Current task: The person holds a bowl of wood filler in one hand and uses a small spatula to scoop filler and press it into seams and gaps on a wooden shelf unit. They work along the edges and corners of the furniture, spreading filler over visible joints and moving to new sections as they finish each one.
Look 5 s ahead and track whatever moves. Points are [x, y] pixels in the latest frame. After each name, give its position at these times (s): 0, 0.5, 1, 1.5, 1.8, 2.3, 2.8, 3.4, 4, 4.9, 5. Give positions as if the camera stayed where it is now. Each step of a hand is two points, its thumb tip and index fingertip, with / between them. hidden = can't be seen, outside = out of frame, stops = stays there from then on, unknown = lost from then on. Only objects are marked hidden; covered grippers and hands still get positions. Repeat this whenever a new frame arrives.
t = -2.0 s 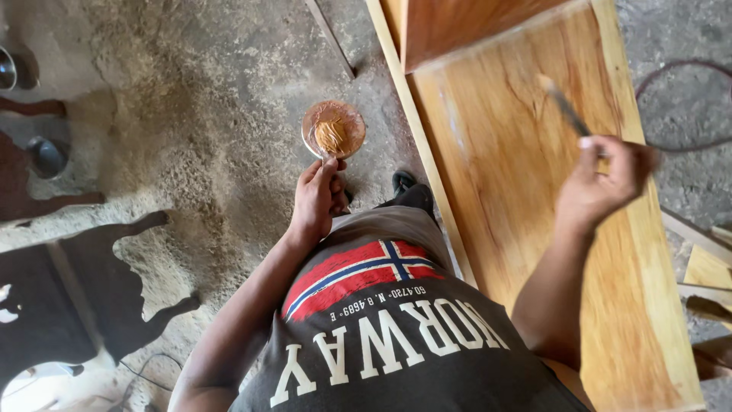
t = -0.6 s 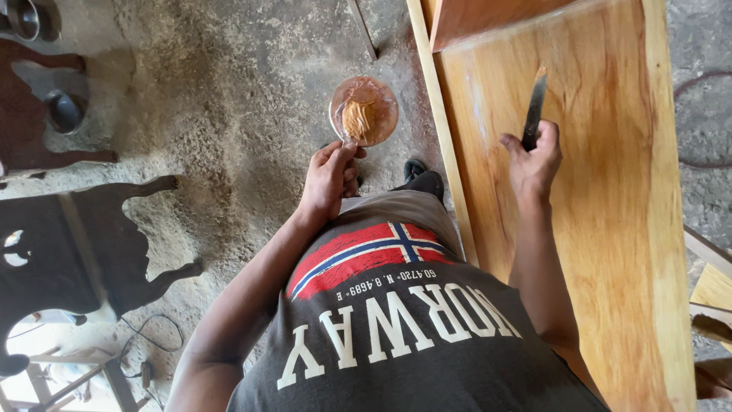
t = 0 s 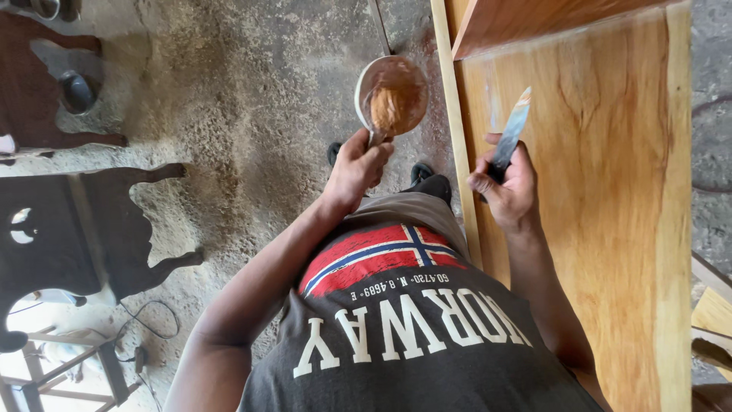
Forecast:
round handled dish of wood filler: [391, 97] [398, 114] [409, 119] [408, 123] [406, 123] [408, 124] [410, 127] [381, 120] stops
black-handled spatula knife: [507, 143] [497, 135] [466, 157] [443, 159] [437, 163] [443, 163] [439, 175] [494, 93] [516, 76] [509, 75] [515, 71]
left hand: [387, 145]/[389, 139] [391, 154]/[384, 149] [395, 161]/[388, 157] [390, 163]/[385, 157] [387, 164]/[382, 155] [390, 165]/[385, 158] [392, 164]/[388, 158] [378, 156]/[373, 153] [371, 153]/[366, 151] stops
right hand: [469, 176]/[488, 141] [498, 155]/[504, 134] [481, 170]/[476, 156] [464, 170]/[446, 153] [456, 174]/[443, 158] [459, 175]/[446, 155] [456, 179]/[446, 166] [491, 94]/[478, 79] [492, 78]/[488, 72] [501, 73]/[488, 66] [497, 73]/[487, 65]

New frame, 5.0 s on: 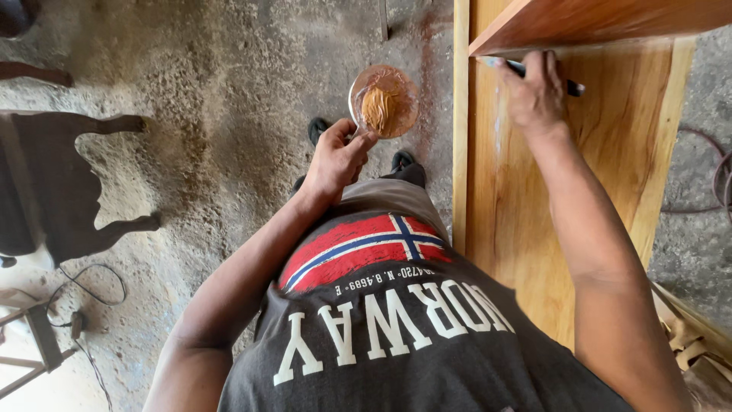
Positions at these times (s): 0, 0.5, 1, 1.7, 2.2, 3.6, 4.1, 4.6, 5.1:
black-handled spatula knife: [524, 72] [504, 88] [511, 90] [537, 86] [539, 66] [499, 98] [485, 90] stops
right hand: [505, 71]/[496, 61] [498, 82]/[498, 71] [497, 87]/[497, 69] [531, 85]/[523, 62] [524, 67]/[511, 63] [490, 100]/[494, 84] [483, 97]/[485, 78] [495, 79]/[486, 71] [460, 118]/[493, 84]

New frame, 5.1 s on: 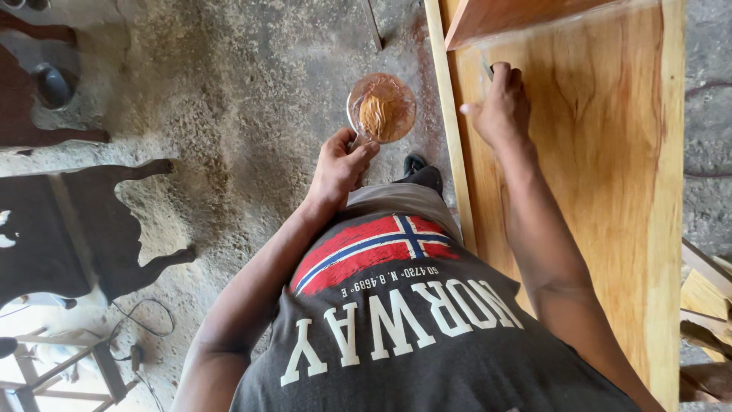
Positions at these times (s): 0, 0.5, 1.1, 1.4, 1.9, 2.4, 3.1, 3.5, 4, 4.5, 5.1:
round handled dish of wood filler: [381, 109] [388, 103] [397, 105] [390, 108] [384, 106] [380, 105] [378, 108] [381, 108] [379, 106] [378, 107] [392, 100]
black-handled spatula knife: [489, 74] [508, 93] [508, 93] [508, 93] [505, 89] [492, 78] [577, 61] [512, 86] [513, 82] [519, 74] [431, 141]
right hand: [463, 107]/[491, 68] [538, 122]/[556, 124] [554, 129]/[562, 136] [483, 124]/[555, 69] [503, 98]/[516, 80] [492, 86]/[494, 63] [562, 72]/[568, 37] [510, 101]/[520, 79] [514, 87]/[513, 70] [523, 78]/[520, 63] [450, 156]/[437, 138]

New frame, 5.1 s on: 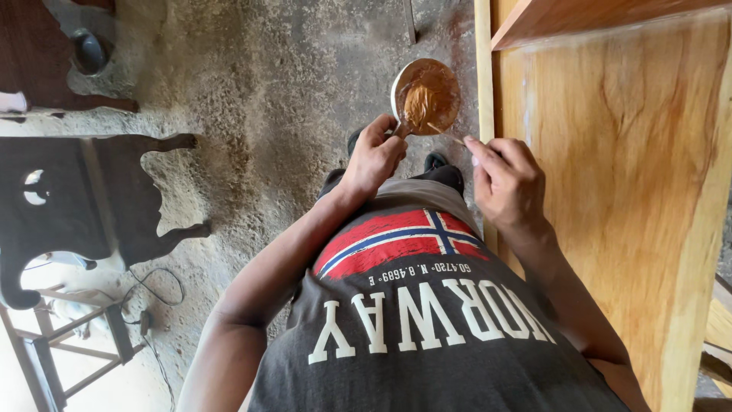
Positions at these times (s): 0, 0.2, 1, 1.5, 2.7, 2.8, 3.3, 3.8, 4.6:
round handled dish of wood filler: [426, 97] [430, 98] [411, 104] [407, 103] [404, 58] [422, 62] [446, 20] outside [411, 36]
black-handled spatula knife: [463, 142] [458, 142] [583, 63] [592, 63] [540, 68] [539, 83] [535, 82] [519, 91] [538, 131]
left hand: [403, 142]/[405, 135] [405, 142]/[408, 135] [391, 144]/[390, 143] [389, 141]/[387, 142] [369, 77]/[366, 79] [386, 81]/[383, 83] [404, 39]/[399, 44] [401, 10]/[396, 14] [375, 58]/[372, 63]
right hand: [480, 159]/[470, 140] [472, 158]/[459, 138] [576, 70]/[561, 57] [585, 65]/[567, 54] [527, 74]/[531, 72] [541, 88]/[542, 83] [528, 84]/[537, 72] [529, 83]/[533, 74] [531, 135]/[545, 120]

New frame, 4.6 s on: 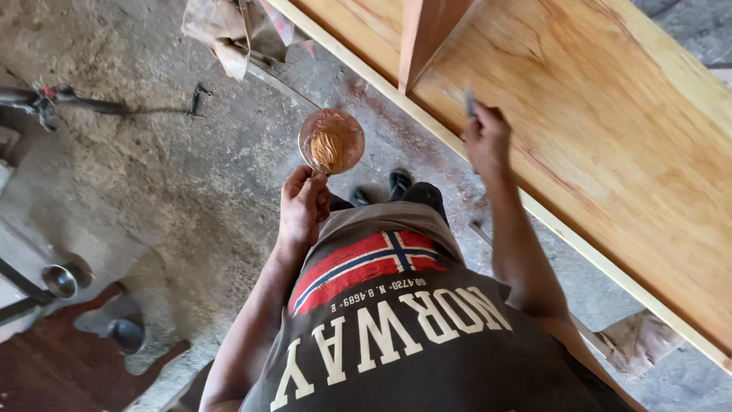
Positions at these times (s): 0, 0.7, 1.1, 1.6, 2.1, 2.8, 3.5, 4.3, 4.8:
round handled dish of wood filler: [332, 142] [349, 189] [391, 177] [395, 171] [390, 170] [380, 173] stops
black-handled spatula knife: [471, 112] [477, 62] [463, 33] [460, 39] [476, 28] [471, 55] [456, 49] stops
left hand: [322, 175]/[322, 179] [349, 218]/[354, 221] [398, 212]/[397, 217] [402, 207]/[402, 211] [397, 205]/[397, 209] [390, 207]/[390, 210] stops
right hand: [469, 118]/[468, 102] [478, 75]/[464, 70] [464, 44]/[452, 43] [456, 52]/[447, 50] [475, 42]/[456, 42] [460, 64]/[448, 62] [448, 57]/[433, 60] [446, 59]/[432, 63] [448, 46]/[431, 51]

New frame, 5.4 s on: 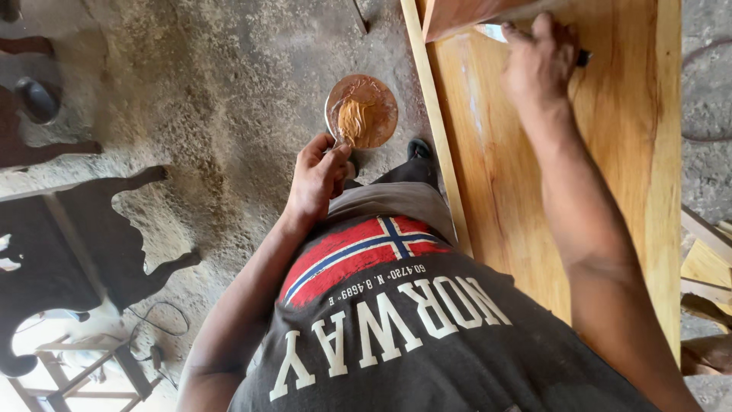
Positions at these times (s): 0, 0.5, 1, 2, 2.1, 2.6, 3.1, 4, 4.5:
round handled dish of wood filler: [361, 112] [358, 112] [370, 113] [369, 114] [371, 106] [364, 118] [428, 150] [541, 161] [541, 161]
black-handled spatula knife: [526, 42] [522, 59] [479, 61] [573, 76] [526, 110] [383, 180] [443, 208] [469, 83] [437, 59]
left hand: [344, 146]/[344, 151] [339, 144]/[339, 150] [348, 144]/[349, 147] [345, 149]/[348, 147] [345, 145]/[349, 140] [339, 154]/[342, 144] [387, 174]/[390, 165] [436, 150]/[459, 126] [452, 152]/[482, 123]
right hand: [514, 52]/[499, 26] [530, 70]/[538, 43] [477, 78]/[482, 56] [571, 90]/[577, 80] [529, 119]/[532, 108] [394, 199]/[389, 181] [444, 222]/[449, 214] [465, 91]/[477, 68] [429, 63]/[444, 54]

